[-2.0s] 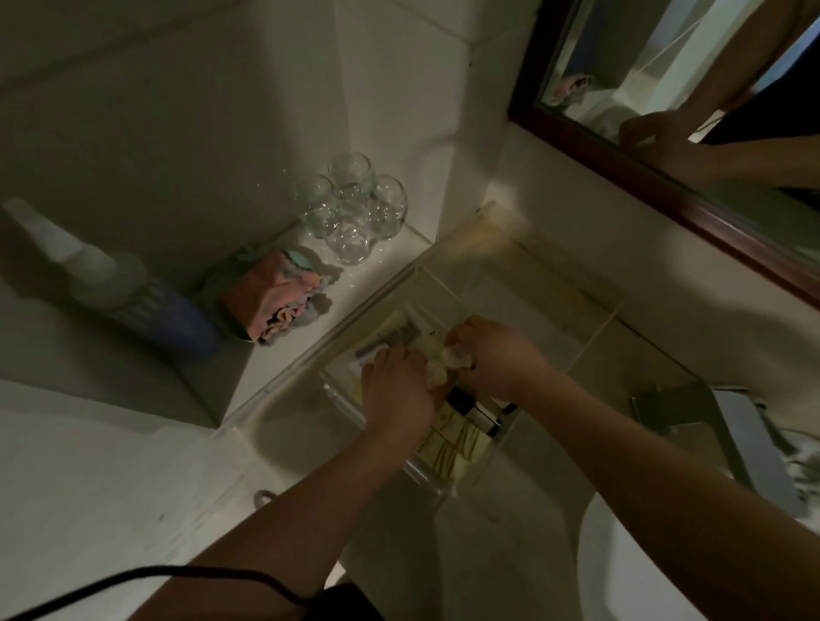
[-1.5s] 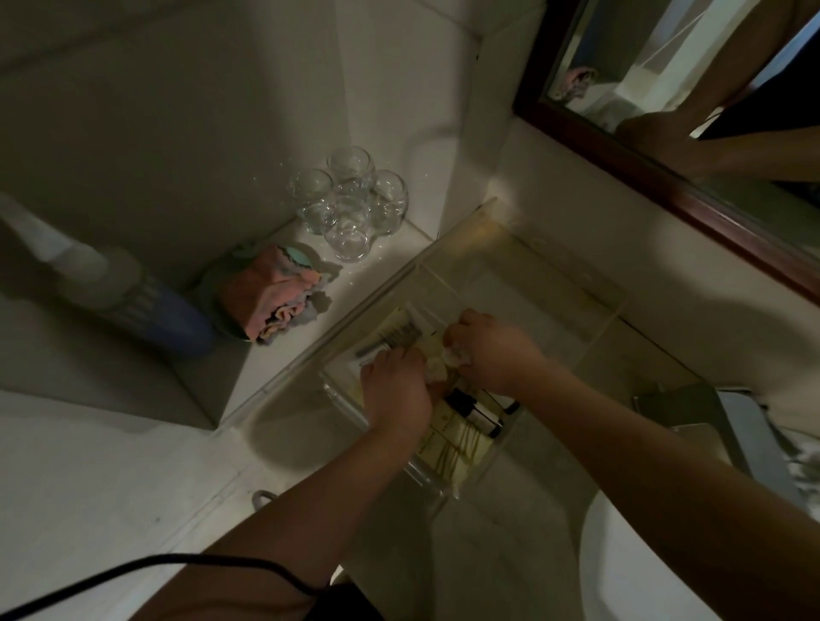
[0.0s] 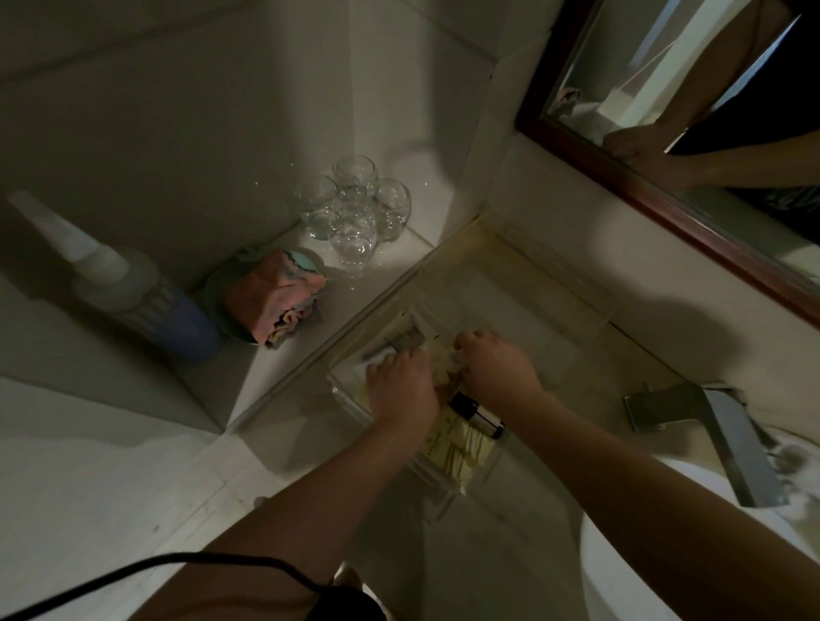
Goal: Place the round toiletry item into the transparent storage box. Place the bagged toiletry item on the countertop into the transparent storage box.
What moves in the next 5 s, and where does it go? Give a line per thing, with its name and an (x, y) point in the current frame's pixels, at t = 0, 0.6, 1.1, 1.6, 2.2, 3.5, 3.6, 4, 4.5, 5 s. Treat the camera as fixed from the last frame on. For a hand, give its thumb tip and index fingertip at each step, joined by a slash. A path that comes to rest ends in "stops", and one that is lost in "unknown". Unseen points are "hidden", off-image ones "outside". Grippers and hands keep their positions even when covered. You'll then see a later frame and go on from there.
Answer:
left hand: (428, 379)/(424, 364) (432, 380)/(429, 371) (441, 382)/(430, 369) (431, 377)/(422, 367) (432, 355)/(428, 343) outside outside outside outside outside
right hand: (471, 361)/(461, 347) (470, 355)/(455, 340) (459, 369)/(447, 338) (467, 371)/(453, 346) (530, 409)/(529, 375) outside outside outside outside outside

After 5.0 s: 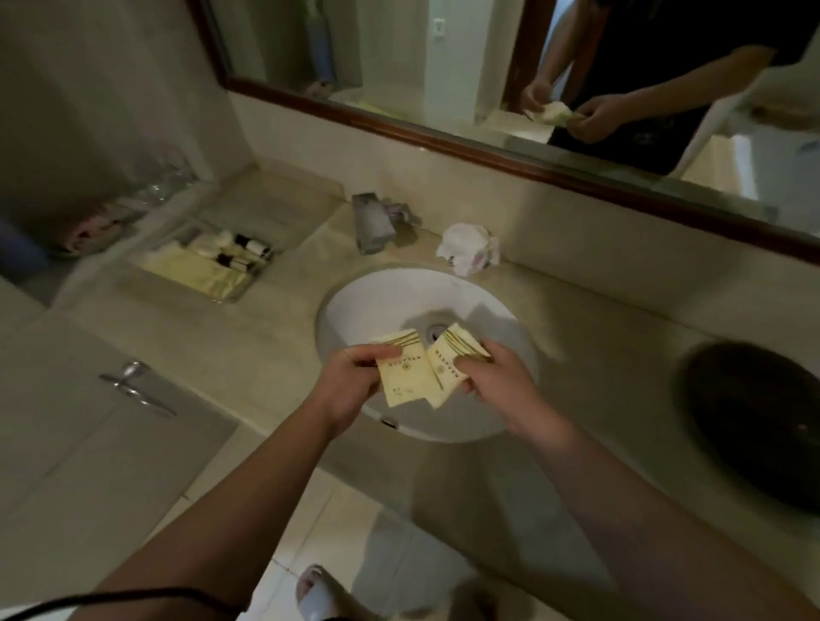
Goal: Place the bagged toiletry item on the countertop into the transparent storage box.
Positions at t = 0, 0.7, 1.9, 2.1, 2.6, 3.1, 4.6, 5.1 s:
yellow striped toiletry sachet: (405, 368) (172, 301) (158, 238) (161, 242) (164, 242) (171, 245) (197, 159) (197, 159)
yellow striped toiletry sachet: (452, 362) (213, 276) (161, 206) (156, 207) (142, 195) (137, 192) (75, 109) (75, 109)
transparent storage box drawer: (205, 261) (205, 261) (205, 261) (205, 261) (205, 261) (205, 261) (211, 248) (218, 243)
left hand: (385, 379)/(401, 359) (176, 302)/(164, 272) (170, 255)/(161, 244) (174, 264)/(161, 252) (188, 273)/(186, 250) (197, 276)/(188, 249) (146, 238)/(159, 236) (151, 232)/(164, 228)
right hand: (459, 363)/(455, 361) (251, 277)/(247, 275) (212, 222)/(216, 219) (208, 228)/(211, 225) (207, 250)/(213, 235) (213, 253)/(211, 237) (242, 259)/(248, 257) (253, 260)/(258, 257)

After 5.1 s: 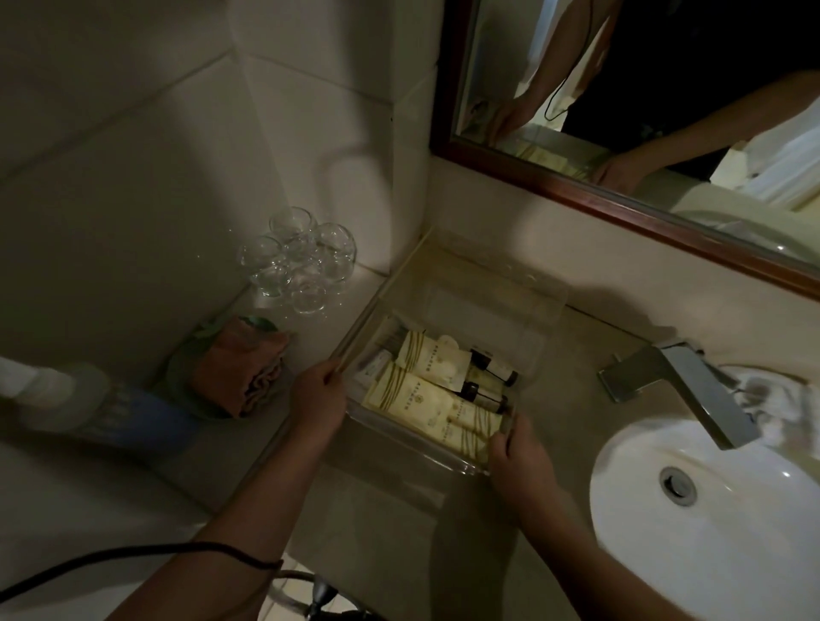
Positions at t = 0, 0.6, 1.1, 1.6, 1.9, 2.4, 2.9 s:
transparent storage box drawer: (429, 391) (442, 369) (456, 343) (465, 323) (470, 312) (473, 302) (477, 304)
left hand: (334, 374)/(341, 359) (353, 350)/(361, 339) (390, 353)/(379, 307) (408, 339)/(369, 288) (411, 330)/(386, 291) (412, 317)/(386, 291) (395, 348)/(387, 309)
right hand: (496, 432)/(495, 421) (504, 409)/(506, 407) (477, 421)/(514, 380) (495, 389)/(532, 361) (501, 381)/(539, 357) (506, 367)/(533, 363) (508, 390)/(534, 369)

